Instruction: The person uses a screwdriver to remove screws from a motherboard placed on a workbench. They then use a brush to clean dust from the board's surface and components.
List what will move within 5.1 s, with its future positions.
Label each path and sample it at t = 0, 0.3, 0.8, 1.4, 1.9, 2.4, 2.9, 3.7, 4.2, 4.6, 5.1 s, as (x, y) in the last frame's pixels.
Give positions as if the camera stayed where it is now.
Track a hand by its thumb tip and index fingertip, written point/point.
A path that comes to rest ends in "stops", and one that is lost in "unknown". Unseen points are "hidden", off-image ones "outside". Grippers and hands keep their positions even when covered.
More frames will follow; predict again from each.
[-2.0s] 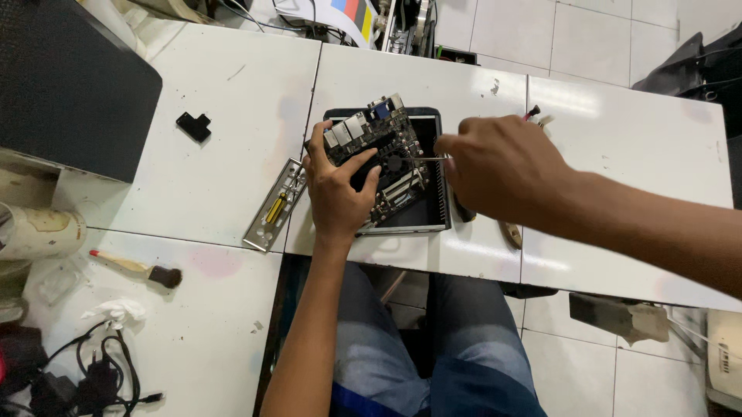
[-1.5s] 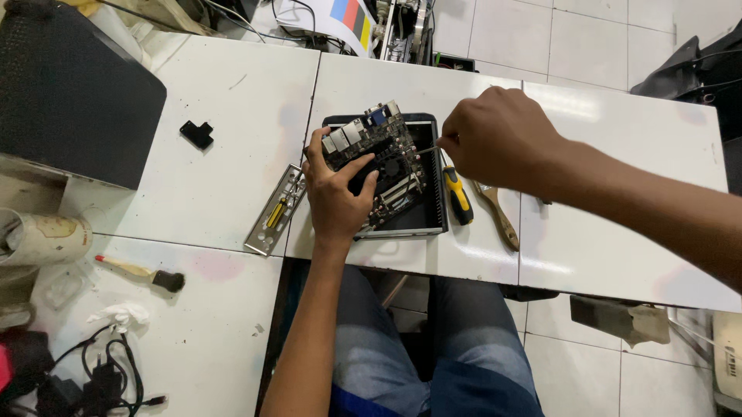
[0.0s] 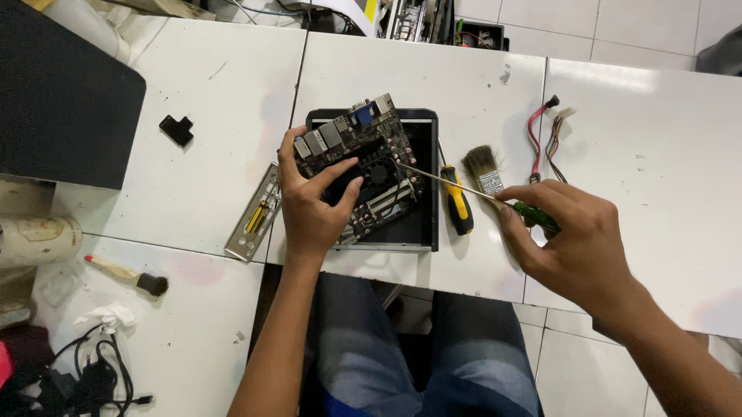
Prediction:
green-handled screwdriver: (487, 197) (478, 208) (456, 229) (451, 220) (413, 203) (414, 214) (432, 192) (456, 163) stops
slim yellow screwdriver with black stripes: (268, 198) (268, 198) (268, 198) (268, 198) (268, 198) (268, 198) (268, 198) (287, 162) (217, 175) (512, 189) (535, 222)
small motherboard with fan: (355, 169) (354, 169) (353, 171) (353, 169) (349, 172) (340, 176) (345, 173) (348, 170) (369, 116) (355, 172) (360, 170)
right hand: (506, 211)/(497, 200) (493, 217)/(492, 215) (471, 235)/(468, 235) (466, 225)/(464, 223) (424, 203)/(462, 230) (463, 220)/(424, 211) (530, 158)/(520, 137) (266, 220)/(260, 215) (231, 182)/(202, 170) (525, 205)/(522, 202) (552, 237)/(539, 243)

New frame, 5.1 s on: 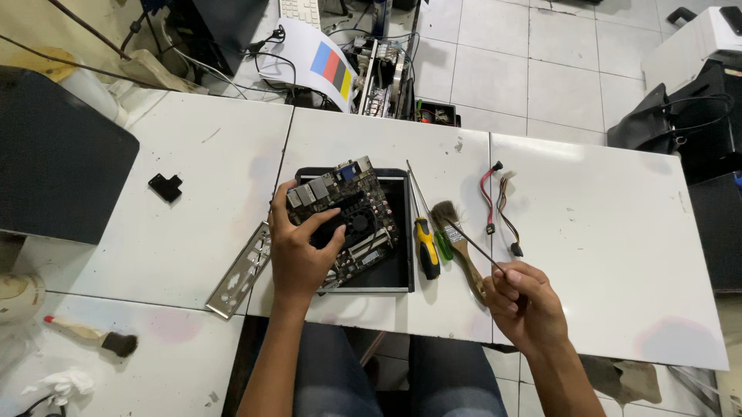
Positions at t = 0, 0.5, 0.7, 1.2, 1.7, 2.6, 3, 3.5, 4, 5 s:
slim yellow screwdriver with black stripes: (493, 263) (437, 255) (423, 248) (415, 239) (412, 238) (397, 215) (393, 225) (394, 228) (387, 218) (377, 228)
right hand: (507, 275)/(497, 281) (453, 267)/(450, 257) (438, 256)/(432, 252) (427, 246)/(421, 240) (424, 246)/(418, 238) (412, 209)/(444, 238) (405, 224)/(402, 218) (397, 229)/(412, 244) (375, 216)/(413, 242) (421, 245)/(409, 241)

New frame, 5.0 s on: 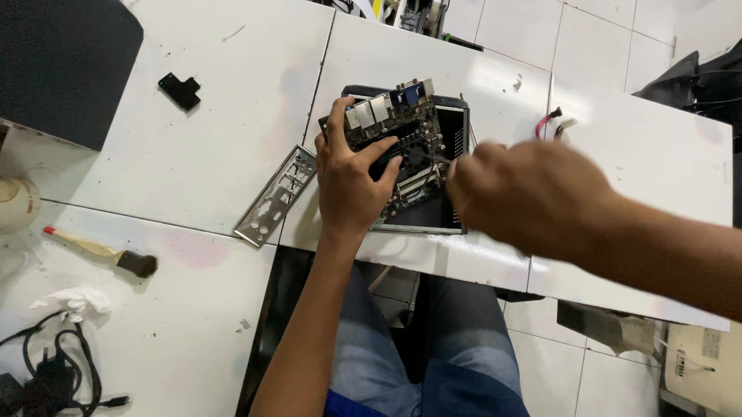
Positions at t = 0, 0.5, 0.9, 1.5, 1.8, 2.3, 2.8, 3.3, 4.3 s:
slim yellow screwdriver with black stripes: (446, 162) (481, 149) (486, 141) (483, 148) (459, 178) (483, 135) (470, 144) hidden hidden
right hand: (499, 185)/(485, 179) (512, 145)/(499, 156) (500, 135)/(500, 156) (489, 142)/(533, 182) (480, 173)/(501, 206) (499, 128)/(493, 130) (496, 145)/(513, 167) (476, 183)/(486, 187) (472, 184)/(474, 182)

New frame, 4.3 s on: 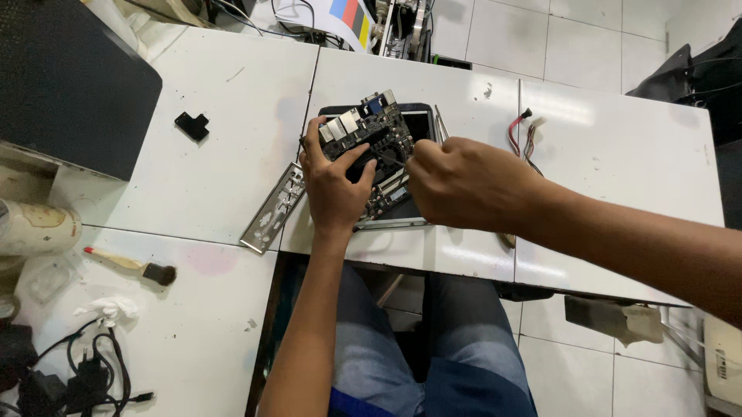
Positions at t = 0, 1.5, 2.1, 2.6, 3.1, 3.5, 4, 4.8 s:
slim yellow screwdriver with black stripes: hidden (419, 133) (465, 171) (465, 177) (462, 178) (453, 169) (437, 179) (430, 165)
right hand: (432, 180)/(435, 178) (424, 123)/(449, 139) (483, 184)/(474, 169) (484, 183)/(477, 178) (481, 184)/(471, 178) (461, 165)/(497, 194) (456, 173)/(459, 175) (454, 170)/(453, 169)

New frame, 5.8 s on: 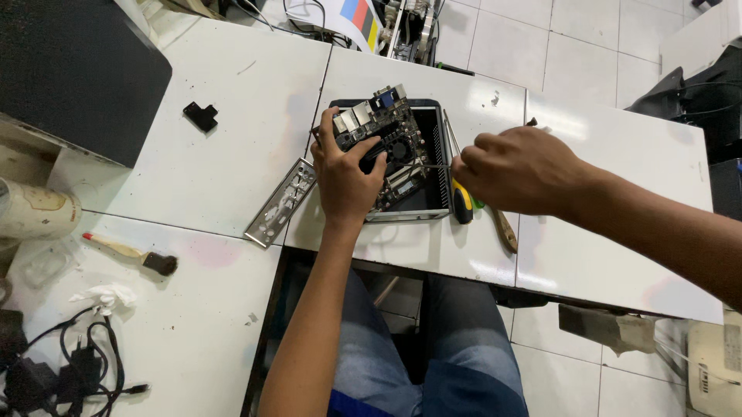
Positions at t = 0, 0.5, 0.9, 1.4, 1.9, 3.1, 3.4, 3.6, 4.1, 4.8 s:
slim yellow screwdriver with black stripes: (449, 167) (463, 169) (491, 168) (495, 172) (496, 172) (494, 176) (494, 166) (482, 164) (476, 161) (460, 158)
left hand: (380, 153)/(377, 139) (382, 151)/(377, 136) (388, 151)/(380, 137) (404, 158)/(384, 137) (406, 169)/(392, 135) (405, 173)/(394, 139) (405, 174)/(392, 140) (403, 174)/(392, 140) (400, 171)/(389, 137) (400, 166)/(388, 132)
right hand: (485, 172)/(474, 171) (471, 170)/(468, 171) (509, 183)/(505, 166) (507, 181)/(505, 172) (504, 179)/(502, 171) (502, 184)/(499, 174) (501, 166)/(502, 162) (493, 159)/(490, 168) (491, 158)/(487, 164) (485, 159)/(479, 162)

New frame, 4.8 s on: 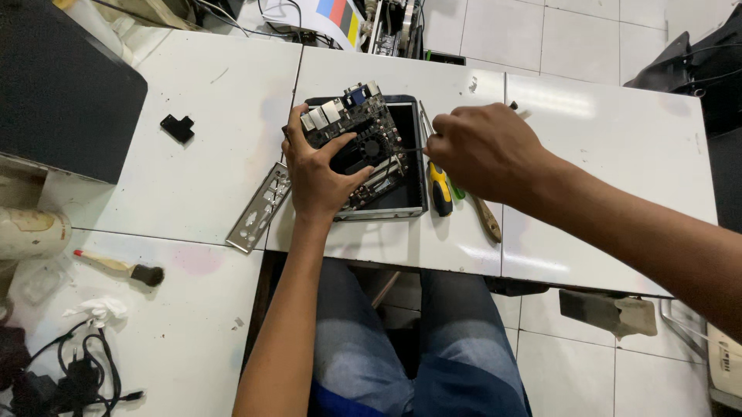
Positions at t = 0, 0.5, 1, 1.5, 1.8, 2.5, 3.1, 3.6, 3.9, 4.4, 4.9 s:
slim yellow screwdriver with black stripes: (424, 151) (430, 140) (432, 148) (430, 158) (437, 148) (440, 144) (440, 148) (432, 151) (439, 149) (417, 157) (446, 143)
right hand: (449, 151)/(445, 153) (448, 135)/(455, 140) (442, 144)/(448, 149) (459, 167)/(454, 164) (448, 145)/(445, 145) (450, 140)/(447, 141) (447, 155)/(442, 145) (467, 166)/(454, 162) (450, 155)/(441, 150) (449, 176)/(446, 176) (455, 145)/(446, 142)

